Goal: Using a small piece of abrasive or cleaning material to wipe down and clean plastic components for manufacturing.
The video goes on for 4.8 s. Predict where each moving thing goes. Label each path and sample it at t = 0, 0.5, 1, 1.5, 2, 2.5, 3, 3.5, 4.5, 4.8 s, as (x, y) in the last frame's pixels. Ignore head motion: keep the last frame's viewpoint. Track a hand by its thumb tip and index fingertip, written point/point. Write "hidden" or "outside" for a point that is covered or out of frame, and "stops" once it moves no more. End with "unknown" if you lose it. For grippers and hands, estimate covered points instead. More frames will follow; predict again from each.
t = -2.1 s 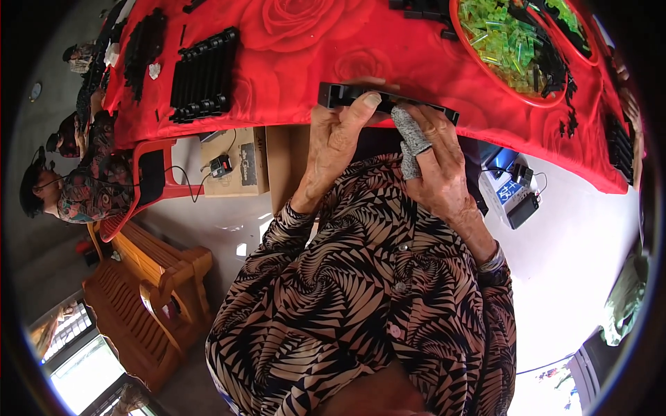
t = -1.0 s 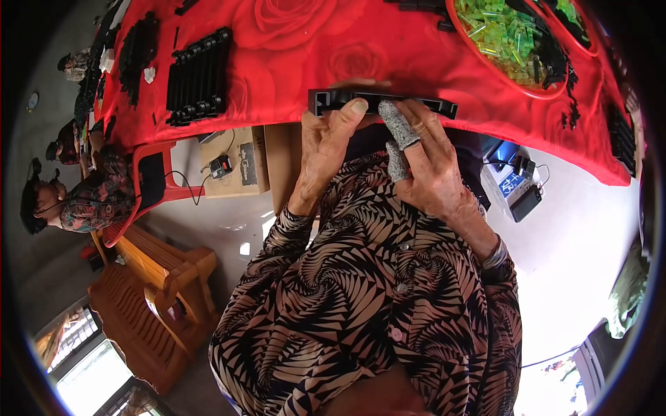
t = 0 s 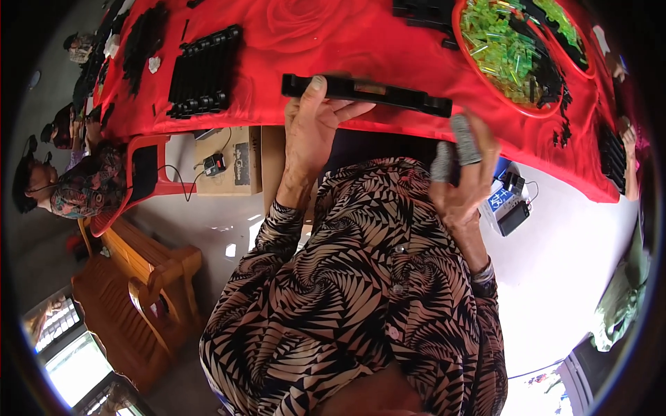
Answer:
long black plastic spirit level body: (368, 90) (368, 97) (373, 103) (380, 109) (384, 108) (382, 107) (384, 107) (419, 156) (401, 137) (406, 134)
left hand: (316, 77)/(347, 81) (313, 80)/(347, 84) (312, 88)/(355, 85) (330, 99)/(363, 88) (333, 97)/(367, 93) (330, 91)/(367, 92) (332, 88)/(374, 98) (391, 134)/(414, 119) (386, 121)/(409, 134) (388, 119)/(412, 130)
right hand: (444, 144)/(457, 118) (442, 136)/(454, 106) (447, 137)/(453, 112) (453, 137)/(457, 110) (457, 134)/(458, 114) (458, 136)/(455, 117) (452, 135)/(453, 114) (485, 132)/(477, 110) (532, 90)/(537, 92) (534, 86)/(536, 81)

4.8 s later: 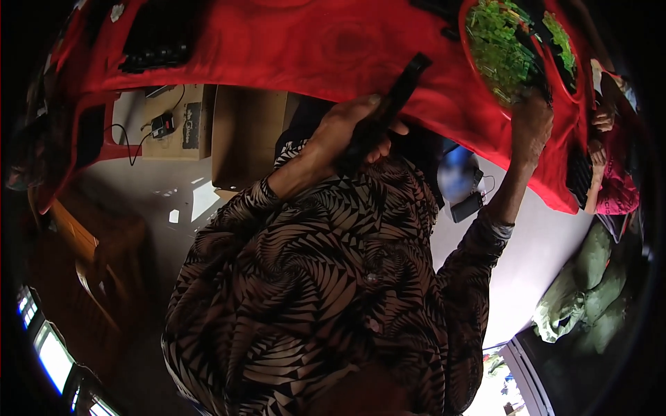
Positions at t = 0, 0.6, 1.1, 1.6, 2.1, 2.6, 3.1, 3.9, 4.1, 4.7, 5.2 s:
long black plastic spirit level body: (385, 114) (386, 115) (389, 104) (371, 76) (374, 87) (392, 97) (376, 96) stops
small black plastic strip: hidden hidden hidden (481, 86) (444, 91) (412, 104) (392, 132) (389, 129) stops
left hand: (370, 96)/(391, 111) (373, 97)/(395, 110) (373, 122)/(402, 103) (378, 94)/(378, 64) (372, 114)/(374, 62) (352, 102)/(380, 101) (365, 115)/(375, 120) (376, 134)/(382, 117) stops
right hand: (523, 97)/(525, 93) (526, 109)/(531, 105) (535, 108)/(537, 108) (504, 96)/(496, 71) (447, 100)/(455, 68) (421, 103)/(427, 79) (406, 133)/(407, 112) (401, 140)/(396, 119) (402, 145)/(397, 120) (403, 139)/(414, 113) (402, 139)/(407, 107)

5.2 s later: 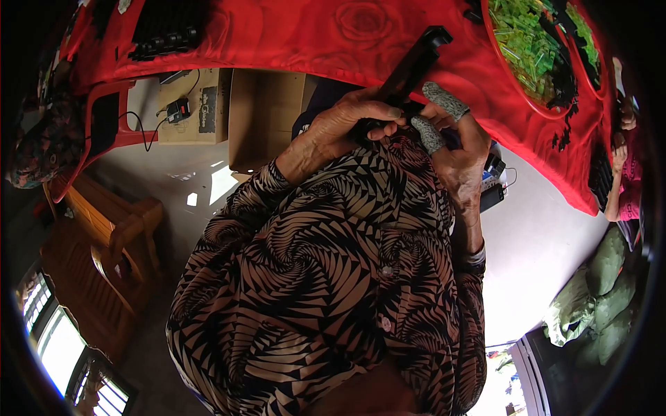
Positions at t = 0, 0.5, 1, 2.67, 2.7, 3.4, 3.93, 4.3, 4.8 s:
long black plastic spirit level body: (401, 82) (400, 83) (399, 82) (343, 53) (344, 53) (429, 53) (392, 9) (387, 15) (383, 10)
small black plastic strip: (410, 110) (410, 108) (413, 109) hidden hidden hidden (435, 67) (440, 48) (437, 52)
left hand: (393, 114)/(406, 102) (393, 115)/(407, 100) (394, 110)/(406, 102) (313, 53)/(361, 75) (313, 54)/(360, 76) (412, 73)/(390, 65) (387, 6)/(408, 31) (425, 54)/(408, 35) (423, 61)/(406, 27)
right hand: (424, 123)/(430, 89) (418, 126)/(427, 101) (441, 147)/(441, 121) (421, 137)/(419, 115) (419, 137)/(418, 115) (446, 82)/(422, 68) (473, 47)/(439, 26) (484, 48)/(443, 14) (463, 54)/(478, 25)

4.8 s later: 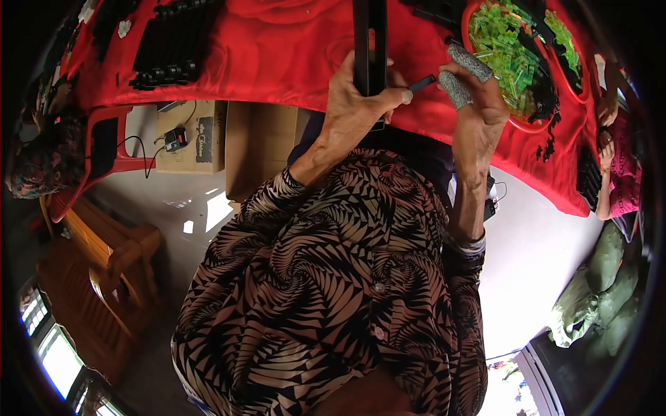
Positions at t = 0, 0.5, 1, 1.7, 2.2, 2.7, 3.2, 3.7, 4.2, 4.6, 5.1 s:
long black plastic spirit level body: (370, 47) (377, 53) (381, 56) (403, 117) (398, 119) stops
small black plastic strip: (420, 84) (414, 96) (416, 107) (427, 122) (410, 118) (409, 115) (403, 120) stops
left hand: (408, 94)/(392, 62) (402, 101)/(388, 70) (405, 108)/(391, 80) (382, 106)/(402, 129) (377, 106)/(393, 135) (379, 106)/(392, 136) (380, 106)/(392, 136) (381, 106)/(391, 139) (391, 134)/(393, 136) (387, 137)/(387, 132) (381, 129)/(375, 124)
right hand: (445, 83)/(458, 54) (427, 98)/(441, 70) (430, 115)/(441, 83) (449, 119)/(449, 83) (427, 112)/(424, 76) (426, 107)/(427, 75) (420, 110)/(421, 80) (419, 112)/(419, 77) (424, 112)/(418, 79) (427, 126)/(429, 108) (423, 124)/(417, 87)

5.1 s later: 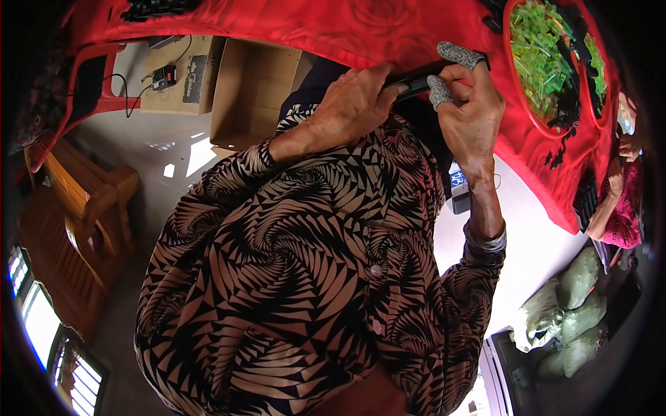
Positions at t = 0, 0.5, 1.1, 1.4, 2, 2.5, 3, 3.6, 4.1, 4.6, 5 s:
long black plastic spirit level body: (412, 78) (412, 77) (411, 84) (412, 83) (413, 83) (412, 85) (423, 84) (410, 109) (406, 104) (405, 122) (406, 110)
left hand: (394, 89)/(387, 83) (395, 91)/(384, 78) (388, 98)/(402, 87) (403, 98)/(401, 86) (394, 94)/(395, 90) (393, 93)/(396, 85) (398, 92)/(399, 88) (390, 113)/(381, 107) (394, 113)/(392, 112) (400, 128)/(389, 121) (399, 119)/(382, 117)
right hand: (443, 94)/(446, 54) (444, 94)/(446, 72) (446, 99)/(447, 76) (445, 99)/(447, 77) (441, 105)/(441, 69) (432, 105)/(438, 83) (478, 96)/(486, 83) (439, 115)/(452, 82) (429, 109)/(425, 94) (416, 127)/(418, 111) (410, 118)/(415, 104)

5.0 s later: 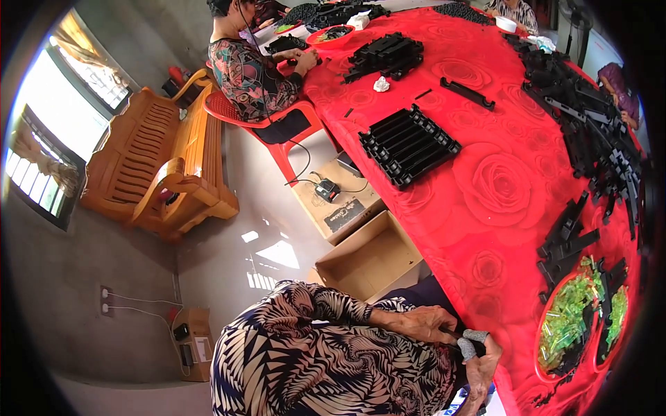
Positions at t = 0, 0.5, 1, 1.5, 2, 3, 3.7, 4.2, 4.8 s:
long black plastic spirit level body: (459, 338) (452, 342) (456, 348) (483, 330) (483, 267) (479, 294) (484, 283) (473, 314) (459, 330)
left hand: (452, 342)/(442, 336) (446, 344)/(436, 338) (446, 351)/(450, 342) (481, 329)/(478, 340) (478, 256)/(490, 271) (479, 283)/(494, 286) (483, 279)/(487, 292) (481, 306)/(475, 316) (474, 319)/(465, 323)
right hand: (458, 344)/(467, 337) (455, 347)/(463, 340) (458, 356)/(469, 343) (519, 305)/(526, 293) (463, 316)/(499, 303) (440, 317)/(486, 293) (445, 309)/(487, 286) (469, 339)/(486, 310) (470, 339)/(494, 322)

